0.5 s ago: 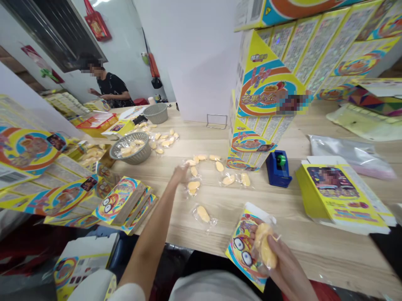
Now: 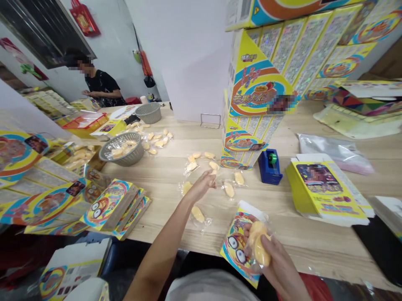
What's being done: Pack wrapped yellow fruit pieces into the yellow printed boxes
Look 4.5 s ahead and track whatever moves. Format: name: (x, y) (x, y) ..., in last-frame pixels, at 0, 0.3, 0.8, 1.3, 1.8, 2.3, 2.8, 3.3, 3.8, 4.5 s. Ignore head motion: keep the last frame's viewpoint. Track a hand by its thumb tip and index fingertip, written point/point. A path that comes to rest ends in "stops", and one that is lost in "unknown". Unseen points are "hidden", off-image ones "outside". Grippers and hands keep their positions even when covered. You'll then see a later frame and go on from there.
yellow printed cartoon box: (242, 242) (242, 242) (242, 242) (242, 242) (242, 242) (242, 242) (242, 242) (241, 259) (243, 260) (244, 267)
bunch of wrapped yellow fruit pieces: (259, 243) (257, 240) (262, 233) (273, 235) (277, 235) (290, 235) (294, 219) (254, 208) (244, 213) (242, 222)
wrapped yellow fruit piece: (213, 174) (217, 191) hidden hidden hidden hidden hidden hidden hidden hidden
wrapped yellow fruit piece: (229, 190) (229, 190) (231, 187) (228, 188) (233, 203) (233, 200) (254, 208) hidden hidden hidden
left hand: (216, 173)/(218, 174) (210, 181)/(228, 188) (236, 194)/(243, 186) (232, 189)/(235, 187) (235, 207)/(248, 196) (245, 199)/(250, 209) (249, 210)/(256, 206) (241, 222)/(240, 224) (233, 211)/(234, 203) (236, 219)/(238, 217)
right hand: (259, 231)/(250, 218) (260, 231)/(248, 215) (272, 226)/(261, 211) (279, 227)/(265, 217) (282, 230)/(271, 220) (298, 229)/(282, 216) (290, 212)/(288, 208) (250, 211)/(249, 206) (242, 220)/(242, 220) (244, 229)/(245, 230)

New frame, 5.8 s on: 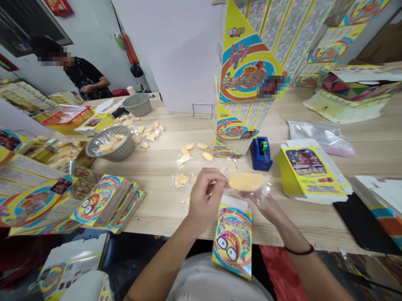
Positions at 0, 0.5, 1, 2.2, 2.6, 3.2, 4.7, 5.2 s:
yellow printed cartoon box: (233, 237) (236, 243) (232, 249) (239, 246) (238, 247) (238, 246) (97, 205) (76, 203)
wrapped yellow fruit piece: (246, 181) (231, 207) hidden hidden hidden hidden hidden hidden
left hand: (222, 184)/(225, 184) (225, 201)/(232, 198) (231, 214)/(226, 222) (231, 216)/(231, 220) (231, 231)/(232, 219) (226, 220)/(227, 217) (103, 180)/(106, 175) (105, 182)/(102, 175)
right hand: (247, 189)/(235, 186) (237, 207)/(235, 210) (235, 215)/(236, 211) (246, 219)/(244, 220) (252, 219)/(244, 223) (273, 154)/(270, 155) unknown

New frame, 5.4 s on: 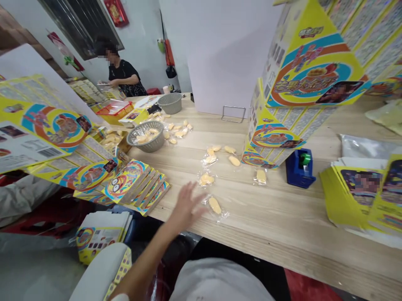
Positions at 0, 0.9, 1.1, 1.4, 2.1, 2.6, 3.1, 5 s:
yellow printed cartoon box: hidden (246, 242) (240, 237) (231, 241) (254, 245) (252, 245) (254, 230) (244, 242)
left hand: (201, 207)/(203, 193) (259, 222)/(246, 232) (259, 221)/(248, 237) (253, 254)/(236, 255) (248, 229)/(238, 197) (251, 229)/(242, 200) (241, 217)/(237, 209) (240, 208)/(234, 203)

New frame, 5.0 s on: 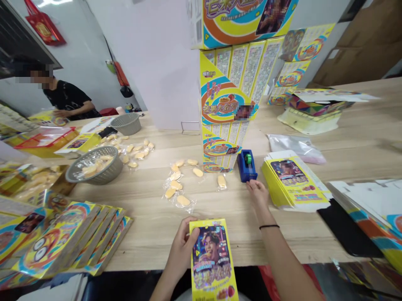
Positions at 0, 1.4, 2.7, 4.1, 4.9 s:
yellow printed cartoon box: (212, 261) (211, 229) (224, 249) stops
bunch of wrapped yellow fruit pieces: hidden hidden hidden (209, 222) (233, 202)
wrapped yellow fruit piece: (180, 163) (180, 163) (188, 182) (194, 205) hidden
wrapped yellow fruit piece: hidden hidden hidden (169, 192) (180, 182)
left hand: (200, 226)/(197, 221) (198, 243)/(204, 242) (191, 187)/(192, 183) (185, 197)/(197, 194) (184, 178)/(181, 172)
right hand: (253, 174)/(250, 177) (222, 260)/(209, 233) (188, 171)/(186, 163) (205, 215)/(203, 208) (231, 194)/(230, 191)

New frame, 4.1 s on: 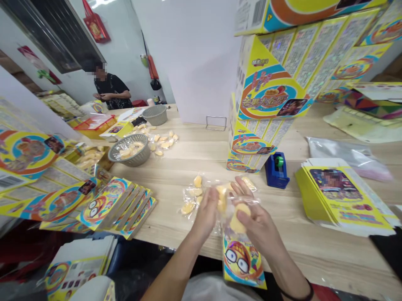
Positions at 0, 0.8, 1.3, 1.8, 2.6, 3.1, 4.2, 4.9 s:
yellow printed cartoon box: (242, 253) (242, 253) (242, 253) (242, 253) (242, 253) (242, 253) (241, 261) (245, 267)
bunch of wrapped yellow fruit pieces: (240, 217) (261, 204) hidden hidden (293, 229) (242, 246) (232, 212) (238, 219)
wrapped yellow fruit piece: (219, 168) (219, 168) (231, 180) (256, 193) hidden (267, 203) hidden hidden
wrapped yellow fruit piece: (198, 181) (204, 175) stops
left hand: (215, 189)/(225, 189) (208, 172)/(205, 165) (226, 172)/(233, 179) (215, 186)/(233, 203) (243, 189)/(254, 192) (238, 195)/(236, 197) (221, 210)/(225, 205) (224, 205)/(226, 201)
right hand: (237, 210)/(234, 203) (260, 195)/(258, 192) unknown

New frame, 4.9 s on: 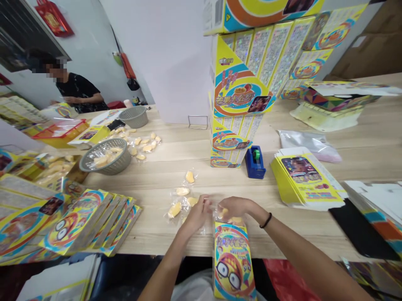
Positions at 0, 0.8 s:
left hand: (209, 203)/(211, 199) (213, 209)/(216, 211)
right hand: (224, 217)/(222, 212) (222, 219)/(226, 222)

